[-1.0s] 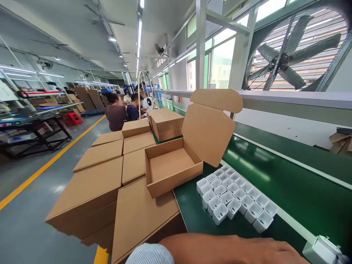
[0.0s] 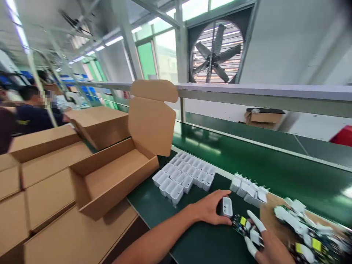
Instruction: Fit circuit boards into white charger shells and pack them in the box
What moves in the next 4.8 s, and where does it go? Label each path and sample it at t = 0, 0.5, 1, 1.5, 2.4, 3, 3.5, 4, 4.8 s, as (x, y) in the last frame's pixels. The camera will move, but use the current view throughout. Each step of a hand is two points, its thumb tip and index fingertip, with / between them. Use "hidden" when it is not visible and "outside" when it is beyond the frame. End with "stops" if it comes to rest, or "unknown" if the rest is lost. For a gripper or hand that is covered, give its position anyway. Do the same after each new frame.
white charger shell: (227, 207) (228, 207) (232, 214) (231, 212) (231, 214) (231, 214) (237, 220) (237, 219) (240, 219)
circuit board with white plug cap: hidden (249, 216) (255, 216) (245, 217) (242, 215) (242, 216) (241, 224) (237, 212) (239, 212)
left hand: (234, 233)/(233, 192) (230, 218)/(233, 193) (236, 232)/(238, 207) (232, 217)/(242, 203) (233, 218)/(243, 204) (232, 218)/(242, 204) (235, 228)/(244, 210) (235, 208)/(237, 206) (240, 235)/(236, 194)

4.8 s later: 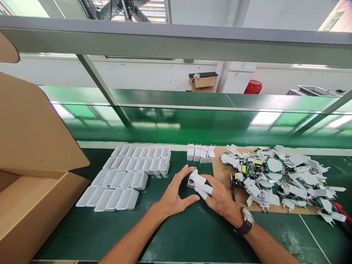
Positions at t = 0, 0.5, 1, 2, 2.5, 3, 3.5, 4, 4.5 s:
white charger shell: (196, 183) (196, 183) (196, 185) (197, 182) (197, 186) (197, 188) (196, 186) (184, 152) (185, 151)
left hand: (198, 197)/(188, 166) (189, 183)/(192, 175) (189, 182)/(191, 175) (197, 191)/(193, 174) (198, 191)/(196, 183) (196, 192)/(199, 188) (197, 194)/(196, 190) (184, 155)/(184, 154) (170, 153)/(166, 146)
right hand: (201, 189)/(194, 181) (196, 190)/(192, 183) (198, 191)/(197, 176) (201, 178)/(195, 181) (194, 195)/(198, 168) (195, 197)/(196, 168) (195, 199)/(196, 170) (198, 197)/(197, 173) (199, 198)/(194, 181)

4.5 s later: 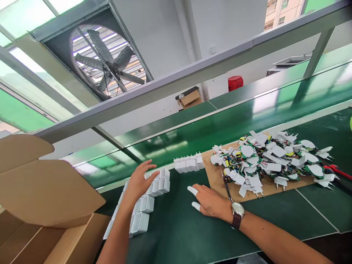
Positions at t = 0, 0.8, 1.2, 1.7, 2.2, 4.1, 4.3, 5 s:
white charger shell: (164, 185) (189, 187) (188, 188) (183, 187) (183, 183) (175, 189) (175, 189) (179, 188)
circuit board with white plug cap: hidden (246, 152) (253, 147) (200, 180) (199, 182) (213, 161) stops
circuit board with white plug cap: hidden hidden hidden (189, 254) hidden (169, 243) (196, 209) (194, 193)
left hand: (160, 173)/(157, 168) (189, 198)/(189, 188) (185, 197)/(186, 194) (183, 194)/(183, 193) (183, 193)/(183, 189) (182, 238)/(185, 228) (198, 218)/(199, 206) (186, 196)/(180, 177)
right hand: (196, 204)/(189, 190) (250, 167)/(233, 152) (255, 157)/(240, 142) (200, 182)/(199, 188) outside (215, 174)/(206, 162) (204, 184)/(194, 171) (201, 195)/(195, 192)

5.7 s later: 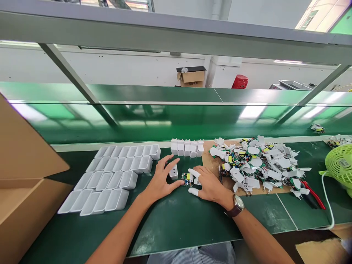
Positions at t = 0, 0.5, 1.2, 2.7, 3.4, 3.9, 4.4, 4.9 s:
white charger shell: (173, 172) (175, 170) (177, 172) (179, 174) (185, 176) (184, 173) (181, 174) (184, 176)
circuit board with white plug cap: (189, 179) (191, 163) (187, 172) (188, 172) (185, 179) (184, 167) (178, 177) (179, 179)
left hand: (181, 180)/(179, 161) (178, 179)/(173, 156) (179, 178)/(179, 159) (182, 180)/(180, 160) (183, 182)/(186, 171) (179, 174)/(177, 158) stops
right hand: (191, 187)/(187, 170) (196, 171)/(191, 155) (194, 180)/(188, 165) (193, 182)/(187, 164) (194, 173)/(191, 160) (189, 181)/(182, 171) (189, 181)/(182, 175) (190, 181)/(182, 174)

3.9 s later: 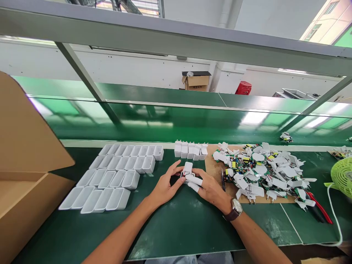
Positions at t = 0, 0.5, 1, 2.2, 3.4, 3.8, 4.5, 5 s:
white charger shell: (187, 176) (184, 177) (187, 180) (189, 178) (189, 178) (190, 185) stops
circuit board with white plug cap: (188, 170) (181, 180) (182, 182) (183, 183) (184, 176) (186, 189) (189, 179) (188, 176)
left hand: (182, 177)/(181, 161) (188, 188)/(181, 161) (187, 186)/(181, 163) (184, 184)/(184, 174) (186, 181)/(184, 172) (190, 204)/(186, 190) (192, 192)/(189, 189) (187, 189)/(185, 186)
right hand: (192, 184)/(186, 174) (192, 185)/(185, 178) (193, 185)/(185, 177) (191, 184)/(186, 176) (188, 187)/(190, 169) (185, 196)/(187, 167) (186, 196)/(189, 167) (187, 198)/(190, 167)

